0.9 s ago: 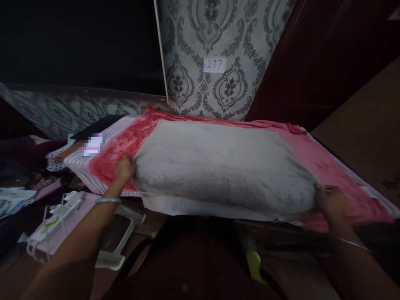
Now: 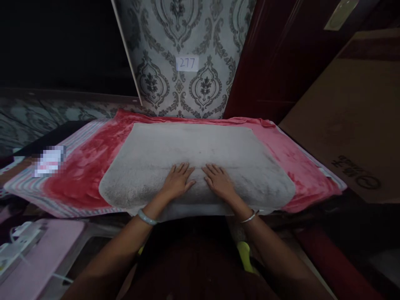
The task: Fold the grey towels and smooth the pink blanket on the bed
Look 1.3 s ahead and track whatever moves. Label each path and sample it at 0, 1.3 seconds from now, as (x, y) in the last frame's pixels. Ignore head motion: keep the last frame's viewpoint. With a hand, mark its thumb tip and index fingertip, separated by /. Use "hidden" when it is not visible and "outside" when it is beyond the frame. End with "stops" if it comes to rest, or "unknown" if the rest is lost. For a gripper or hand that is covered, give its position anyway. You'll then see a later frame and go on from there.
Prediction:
left hand: (195, 182)/(195, 168) (157, 148)/(152, 141)
right hand: (205, 177)/(202, 168) (246, 155)/(248, 149)

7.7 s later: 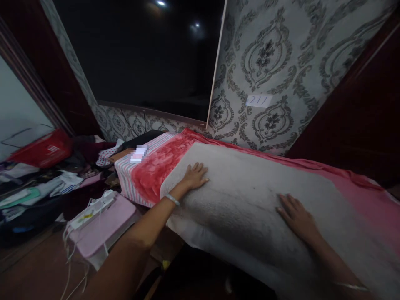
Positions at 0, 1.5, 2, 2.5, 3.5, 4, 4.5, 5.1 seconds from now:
left hand: (207, 180)/(207, 169) (206, 146)/(202, 144) (231, 181)/(233, 171) (182, 168)/(179, 165) (217, 219)/(228, 198) unknown

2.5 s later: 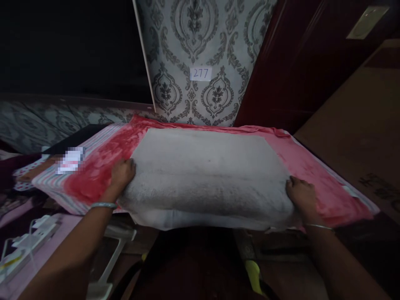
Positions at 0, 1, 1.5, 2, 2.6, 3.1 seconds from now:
left hand: (134, 165)/(131, 162) (181, 203)/(187, 180) unknown

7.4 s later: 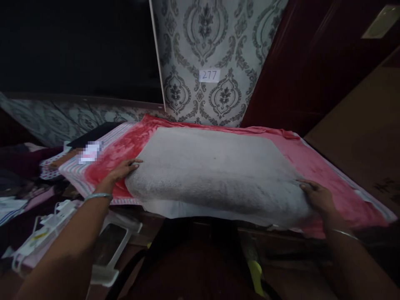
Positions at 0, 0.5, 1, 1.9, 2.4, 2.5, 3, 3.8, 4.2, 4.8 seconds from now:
grey plush towel: (216, 169) (214, 172) (211, 169) (210, 168) (209, 168) (206, 169) (205, 167) (207, 168) (207, 167) (204, 168)
left hand: (143, 166)/(142, 164) (137, 163)/(134, 164) (141, 160)/(140, 161) (172, 167)/(173, 170) (172, 166)/(172, 169) (172, 165)/(172, 168) (173, 164)/(173, 164) stops
right hand: (300, 185)/(298, 183) (306, 184)/(305, 183) (297, 178)/(296, 175) (239, 174)/(237, 178) (242, 175)/(239, 178) (240, 175)/(238, 178) (260, 181)/(260, 181) (270, 179)/(266, 180) (272, 180)/(267, 181) (269, 185)/(267, 187)

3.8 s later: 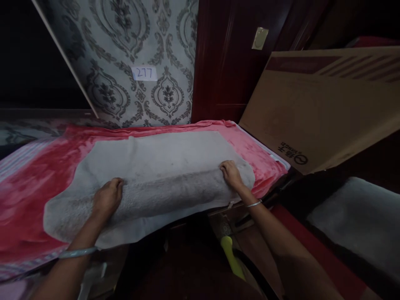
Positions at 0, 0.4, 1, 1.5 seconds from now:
left hand: (120, 184)/(121, 183) (120, 185)/(122, 184) (121, 183)/(122, 184) (97, 202)/(95, 202)
right hand: (220, 167)/(218, 169) (222, 168)/(219, 170) (221, 173)/(220, 175) (225, 178)/(224, 178)

